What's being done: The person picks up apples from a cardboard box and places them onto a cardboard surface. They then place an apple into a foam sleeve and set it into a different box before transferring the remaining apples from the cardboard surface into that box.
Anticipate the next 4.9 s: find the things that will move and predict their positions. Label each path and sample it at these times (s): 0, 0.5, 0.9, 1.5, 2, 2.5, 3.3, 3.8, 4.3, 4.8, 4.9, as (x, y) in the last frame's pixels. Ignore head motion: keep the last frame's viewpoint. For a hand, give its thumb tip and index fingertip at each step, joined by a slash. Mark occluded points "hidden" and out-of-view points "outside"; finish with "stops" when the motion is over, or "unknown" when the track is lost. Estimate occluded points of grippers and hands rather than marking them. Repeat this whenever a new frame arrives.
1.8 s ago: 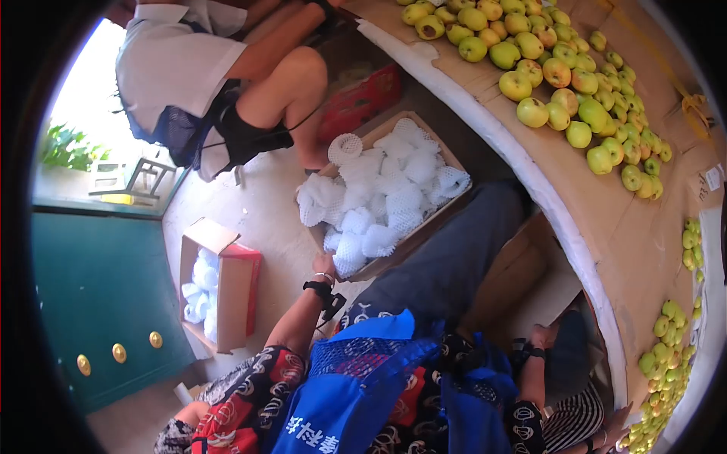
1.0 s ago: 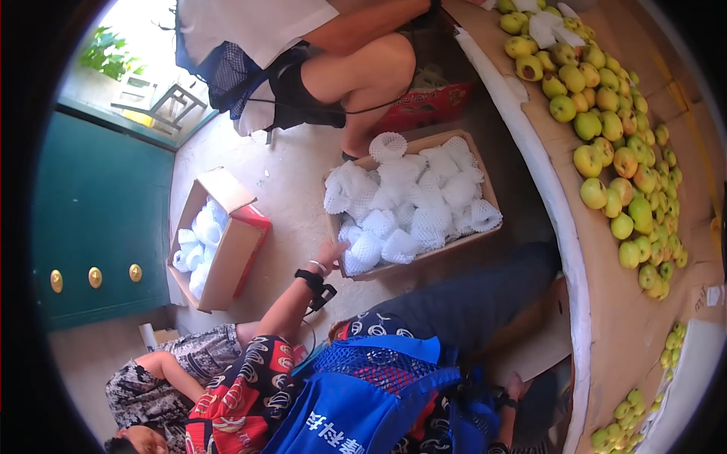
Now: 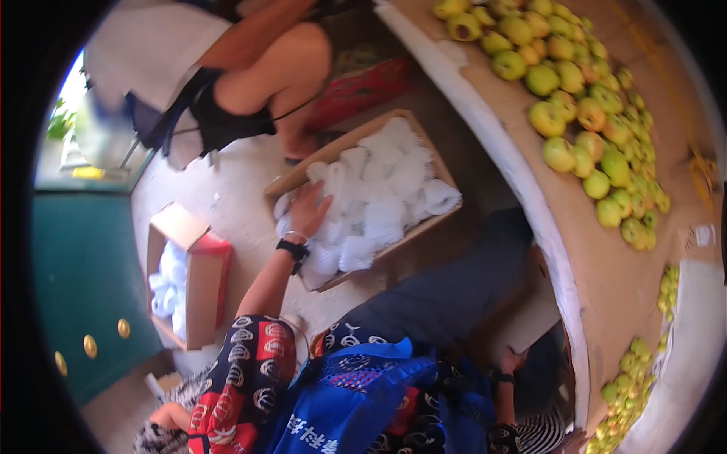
white foam net sleeve: hidden (318, 175) (281, 147) (501, 339) (490, 322) (511, 332) (548, 335) (554, 336) (564, 347) (542, 360) (547, 359)
left hand: (330, 200)/(321, 183) (332, 188)/(320, 184) (276, 149)/(282, 151) (502, 334)/(514, 328) (488, 307)/(496, 297) (507, 328)/(508, 322) (526, 348)/(539, 330) (552, 360)/(558, 337) (541, 343)/(554, 334) (527, 372)/(538, 359) (535, 374)/(546, 358)
right hand: (509, 347)/(526, 340) (514, 347)/(532, 347) (520, 346)/(532, 348) (515, 341)/(512, 331) (494, 330)/(493, 330) (515, 338)/(523, 338) (536, 355)/(556, 347) (541, 359)/(556, 351) (555, 362)/(592, 342) (567, 343)/(574, 340) (572, 342)/(578, 339)

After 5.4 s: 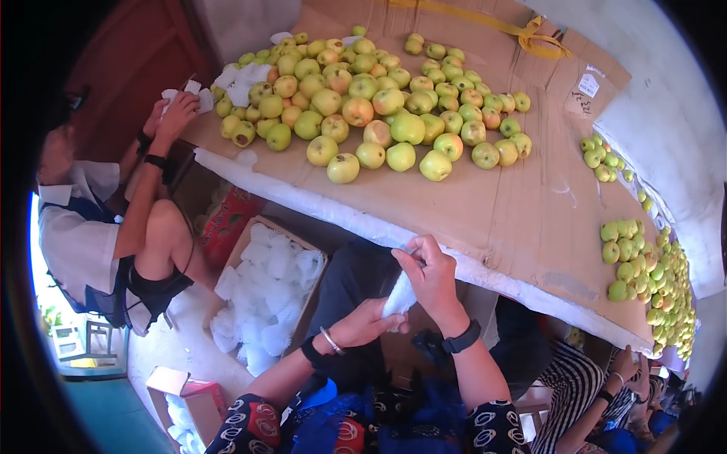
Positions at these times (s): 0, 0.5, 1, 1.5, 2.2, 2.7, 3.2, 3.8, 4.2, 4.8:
white foam net sleeve: (401, 293) (369, 268) (379, 283) (420, 315) (416, 322) (425, 319) (419, 319) (435, 308) (424, 307) (421, 315)
yellow-green apple with a brown mark: (435, 166) (433, 163) (472, 237) (507, 299) (459, 312) (446, 318) (429, 320) (439, 316) (417, 314) (411, 321)
left hand: (404, 318)/(405, 319) (358, 276)/(372, 273) (365, 290)/(364, 279) (393, 307)/(398, 301) (392, 296)/(392, 281) (429, 325)/(430, 312) (416, 315)/(417, 313) (431, 332)/(424, 309) (428, 331)/(418, 295) (420, 336)/(411, 300)
right hand: (397, 254)/(412, 257) (427, 166)/(443, 143) (474, 253)/(481, 220) (532, 321)/(519, 290) (480, 328)/(460, 301) (462, 337)/(454, 310) (431, 341)/(445, 309) (432, 332)/(465, 307) (427, 332)/(447, 311) (440, 327)/(441, 322)

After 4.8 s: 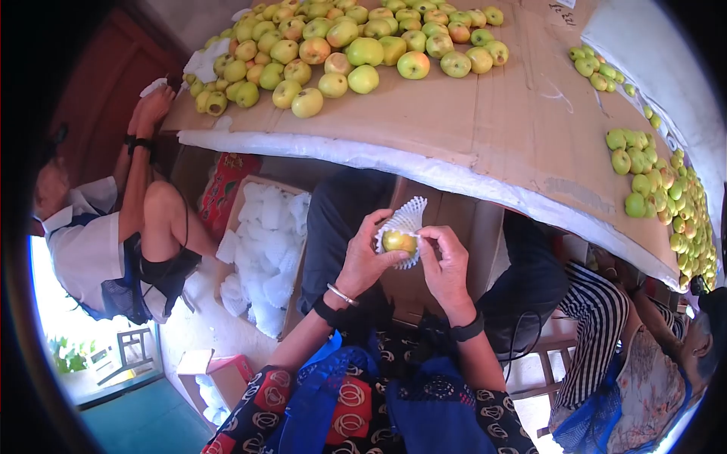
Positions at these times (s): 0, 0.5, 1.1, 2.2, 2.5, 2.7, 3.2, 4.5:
white foam net sleeve: (402, 229) (389, 219) (398, 227) (388, 247) (385, 240) (391, 248) stops
yellow-green apple with a brown mark: (399, 242) (385, 223) (400, 235) (394, 243) (384, 237) (387, 245) (389, 244) (394, 248)
left hand: (406, 255)/(391, 216) (388, 240)/(377, 207) (380, 251)/(383, 232) (369, 217)/(391, 217) (363, 213)/(383, 207) (384, 231)/(386, 217) (371, 220)/(389, 214) (369, 219)/(391, 224)
right hand: (425, 240)/(425, 235) (400, 251)/(419, 218) (395, 256)/(419, 220) (394, 260)/(417, 217) (426, 261)/(433, 241) (403, 260)/(409, 240) (390, 264)/(408, 238) (406, 251)/(410, 232)

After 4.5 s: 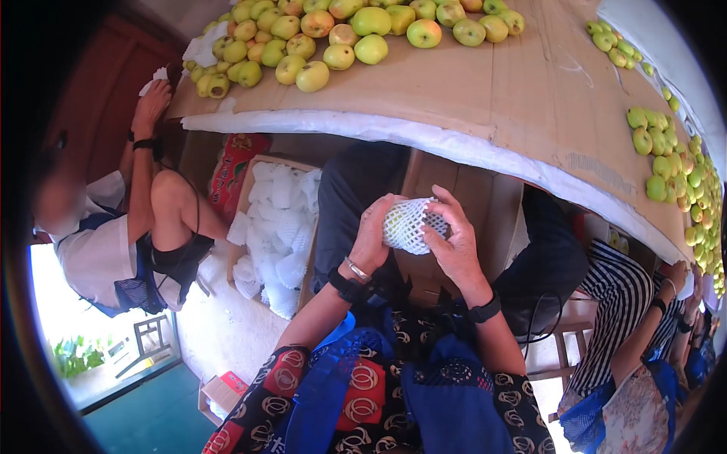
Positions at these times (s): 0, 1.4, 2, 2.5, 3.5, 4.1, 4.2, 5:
white foam net sleeve: (412, 226) (400, 223) (385, 213) (411, 222) (405, 219) (524, 207) (535, 209) (518, 215)
yellow-green apple with a brown mark: (410, 226) (400, 220) (389, 205) (416, 219) (406, 218) (526, 209) (539, 210) (520, 217)
left hand: (384, 196)/(407, 200) (381, 197)/(403, 200) (364, 191)/(389, 185) (388, 199)/(413, 194) (395, 204)/(410, 199) (531, 199)/(526, 189) (548, 205)/(541, 193) (529, 208)/(508, 185)
right hand: (423, 229)/(428, 209) (425, 231)/(424, 207) (403, 251)/(409, 228) (396, 245)/(434, 187) (426, 204)/(412, 194) (548, 204)/(527, 188) (563, 209)/(543, 192) (543, 213)/(529, 200)

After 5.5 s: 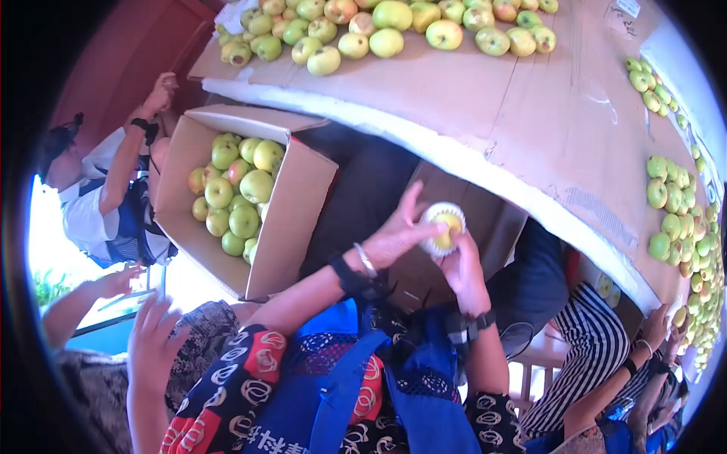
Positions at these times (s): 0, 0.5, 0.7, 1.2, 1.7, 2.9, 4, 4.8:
white foam net sleeve: (442, 229) (440, 186) hidden hidden hidden hidden hidden hidden
yellow-green apple with a brown mark: (444, 229) (440, 183) hidden hidden hidden hidden hidden hidden
cardboard box of apples: (241, 199) (241, 199) (248, 192) (248, 192) (246, 193) (272, 183) (279, 192) (275, 196)
yellow apple: (268, 155) (268, 155) (268, 155) (268, 155) (268, 155) (268, 155) (268, 155) (260, 198)
left hand: (435, 222)/(423, 189) (262, 288)/(252, 249) (266, 285)/(257, 257) (263, 284)/(259, 261) (264, 276)/(260, 252) (153, 201)/(136, 201) (189, 153)/(181, 147) (184, 152)/(176, 145)
right hand: (455, 230)/(448, 217) (441, 179)/(450, 177) (443, 161)/(452, 161) (453, 139)/(459, 140) (439, 205)/(439, 204) (365, 198)/(371, 183) (267, 193)/(265, 171) (262, 200)/(271, 168)

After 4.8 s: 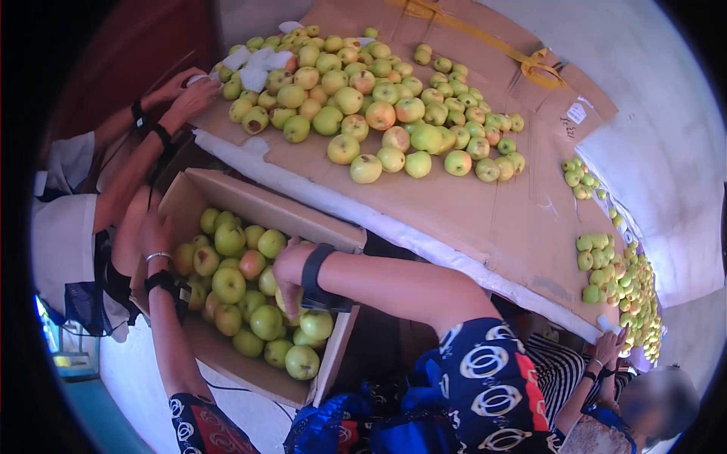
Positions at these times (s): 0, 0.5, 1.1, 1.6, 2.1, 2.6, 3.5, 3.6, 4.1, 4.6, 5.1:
yellow apple: (287, 300) (343, 253) (508, 190) (493, 173) stops
pale green apple: (316, 322) (316, 322) (316, 322) (316, 322) (308, 317) (267, 284) (509, 183) (508, 182) (494, 186) stops
large yellow-green apple: (228, 284) (228, 284) (228, 284) (228, 284) (228, 284) (228, 284) (228, 284) (228, 284) (228, 284) (228, 283) (356, 203)
right hand: (300, 305)/(302, 269) (370, 289)/(338, 232) (506, 199)/(519, 184) (483, 164)/(494, 142) (326, 337)/(323, 303) (288, 311)/(290, 274) (509, 198)/(516, 174) (509, 196)/(514, 173) (259, 302)/(238, 263) (228, 307)/(239, 273) (386, 208)/(352, 199)

